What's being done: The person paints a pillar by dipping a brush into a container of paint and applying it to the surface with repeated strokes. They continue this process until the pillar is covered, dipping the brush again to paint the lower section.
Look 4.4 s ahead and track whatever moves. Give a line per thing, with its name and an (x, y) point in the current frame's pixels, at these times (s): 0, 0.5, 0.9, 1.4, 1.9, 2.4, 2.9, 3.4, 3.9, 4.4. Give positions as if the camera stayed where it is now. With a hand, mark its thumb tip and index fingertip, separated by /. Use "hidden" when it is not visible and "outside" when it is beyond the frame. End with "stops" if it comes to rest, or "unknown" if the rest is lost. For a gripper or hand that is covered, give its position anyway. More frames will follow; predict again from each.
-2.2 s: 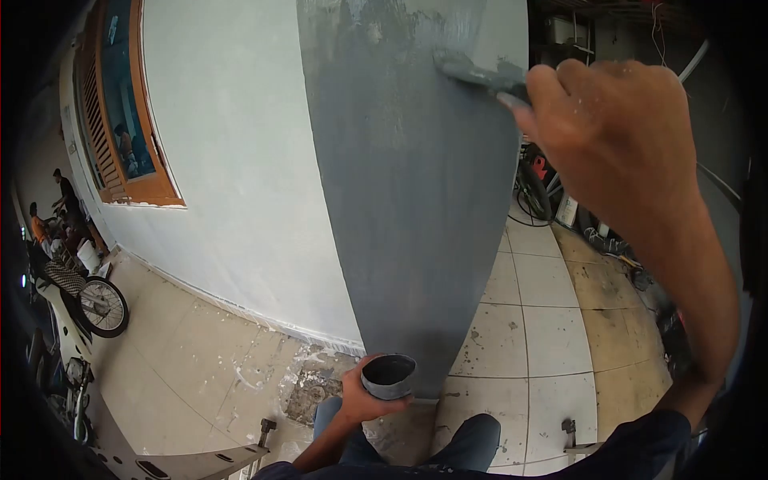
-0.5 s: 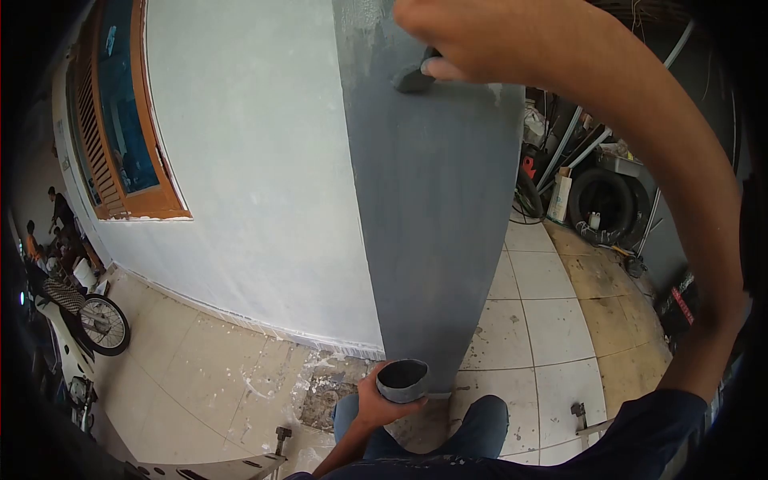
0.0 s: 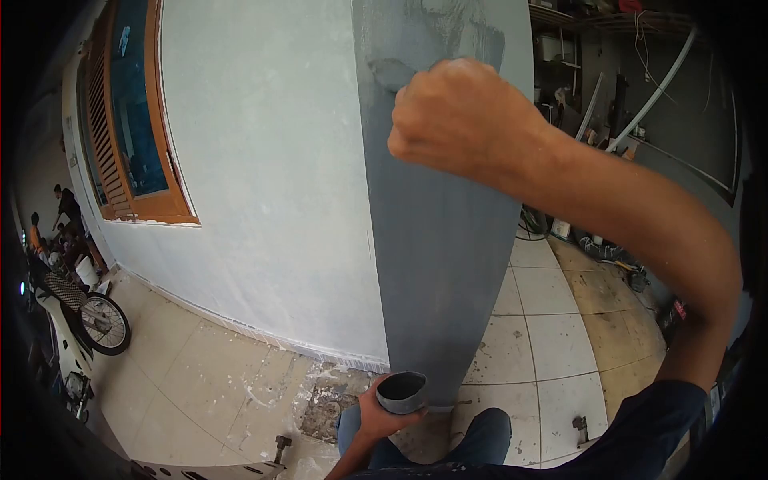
gray paintbrush: (395, 74) (382, 62) (372, 52) (388, 83) (400, 63) (397, 73) (395, 85) (446, 139) (494, 91) (535, 52)
right hand: (434, 97)/(445, 113) outside (403, 39)/(421, 34) (413, 85)/(440, 86) (419, 59)/(463, 63) (419, 66)/(460, 69) (409, 64)/(454, 58) (466, 131)/(504, 121) (554, 22)/(586, 18) (577, 62)/(602, 53)

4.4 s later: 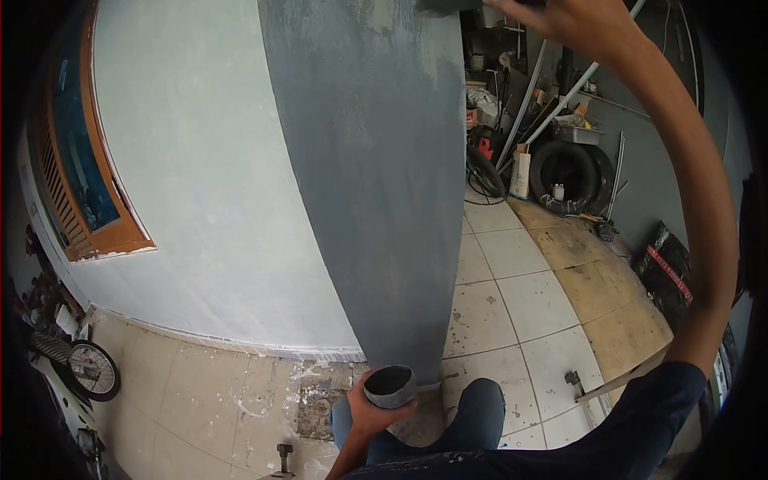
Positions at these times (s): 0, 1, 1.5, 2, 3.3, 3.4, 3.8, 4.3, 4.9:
gray paintbrush: (456, 5) (488, 115) (505, 81) (501, 99) (504, 136) (505, 167) (487, 148) (450, 5) (456, 75)
small gray paint container: (390, 386) (408, 392) (410, 393) (410, 394) (407, 401) (407, 401) (400, 394) (411, 387) (415, 390)
left hand: (414, 403)/(390, 374) (430, 407)/(406, 377) (432, 409)/(409, 378) (432, 409)/(408, 379) (429, 416)/(406, 386) (429, 416)/(405, 387) (422, 408)/(399, 381) (430, 401)/(406, 372) (434, 404)/(410, 375)
right hand: (505, 8)/outside (508, 126)/(537, 122) (521, 103)/(546, 104) (517, 101)/(549, 109) (516, 157)/(545, 161) (514, 184)/(542, 184) (510, 164)/(541, 156) (481, 18)/(512, 12) (494, 80)/(515, 61)

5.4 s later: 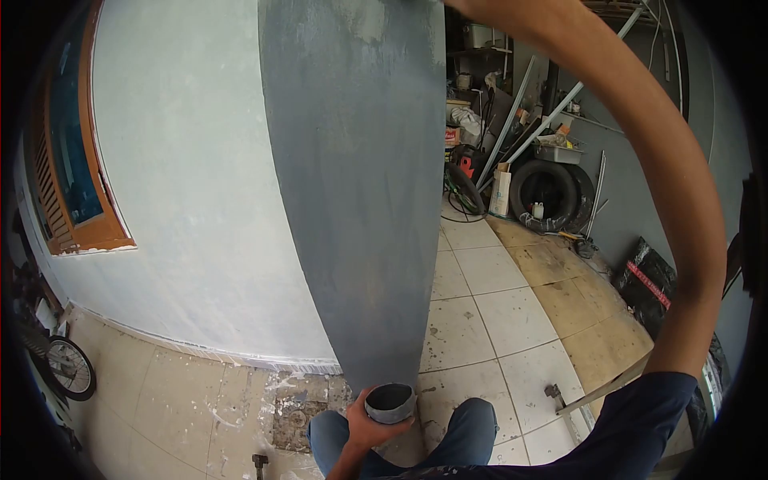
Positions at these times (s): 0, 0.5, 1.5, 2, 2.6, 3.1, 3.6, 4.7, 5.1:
gray paintbrush: hidden hidden (416, 47) outside (471, 10) (475, 156) (473, 216) (449, 394) (448, 390)
small gray paint container: (390, 403) (379, 404) (373, 409) (373, 405) (377, 406) (384, 411) (391, 414) (351, 426) (355, 421)
left hand: (409, 419)/(384, 390) (401, 418)/(377, 391) (396, 422)/(370, 397) (394, 420)/(371, 395) (398, 420)/(375, 395) (404, 425)/(381, 397) (410, 428)/(388, 399) (372, 431)/(347, 411) (376, 428)/(350, 407)
right hand: (440, 1)/outside outside (461, 63)/(474, 56) (488, 1)/outside (507, 22)/(534, 15) (504, 162)/(526, 152) (500, 235)/(516, 222) (453, 408)/(450, 426) (453, 405)/(449, 421)

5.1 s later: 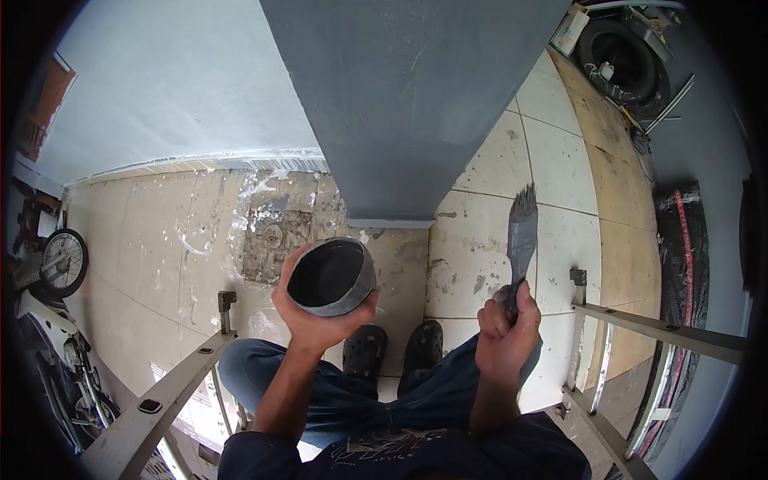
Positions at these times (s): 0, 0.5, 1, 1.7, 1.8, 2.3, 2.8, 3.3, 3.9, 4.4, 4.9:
gray paintbrush: (521, 246) (471, 236) (370, 208) (381, 127) (373, 166) (397, 177) (431, 158) (471, 156) (467, 155) (490, 165) (500, 169)
small gray paint container: (331, 277) (310, 279) (301, 287) (343, 302) (342, 302) (334, 302) (332, 311) (346, 322) (355, 325) (353, 323) (353, 315)
left hand: (371, 296)/(326, 245) (355, 294)/(313, 250) (358, 304)/(279, 240) (380, 319)/(301, 245) (378, 319)/(300, 245) (369, 320)/(298, 249) (367, 326)/(298, 254) (380, 334)/(310, 259) (388, 337)/(320, 262) stops
right hand: (523, 282)/(507, 312) (480, 269)/(467, 284) (385, 233)/(393, 233) (413, 173)/(412, 144) (406, 197)/(399, 171) (434, 205)/(425, 181) (463, 194)/(460, 168) (494, 193)/(497, 173) (492, 202)/(492, 177) (516, 206)/(517, 183) (527, 211)/(530, 186)

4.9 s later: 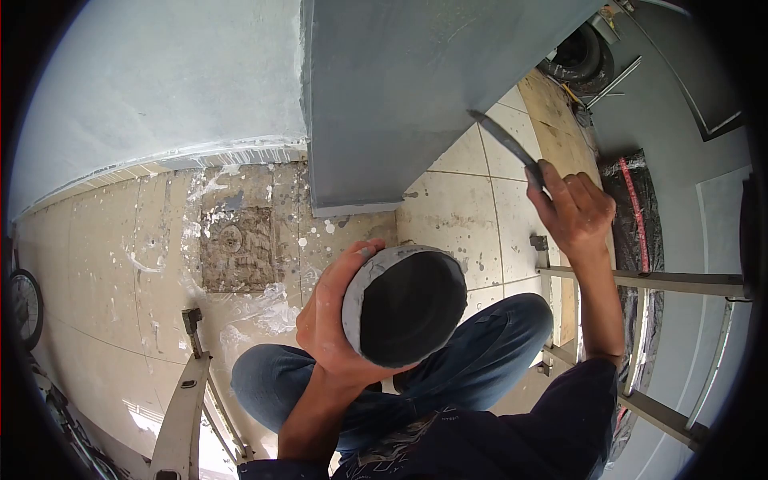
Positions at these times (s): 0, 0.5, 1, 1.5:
gray paintbrush: (510, 143) (416, 141) (370, 140) (369, 113)
small gray paint container: (404, 305) (412, 322) (427, 347) (423, 345)
left hand: (432, 316)/(362, 247) (438, 331)/(373, 265) (461, 361)/(385, 289) (457, 359)/(377, 284)
right hand: (533, 180)/(544, 157) (454, 173)/(455, 144) (404, 162)/(400, 141) (406, 156)/(407, 128)

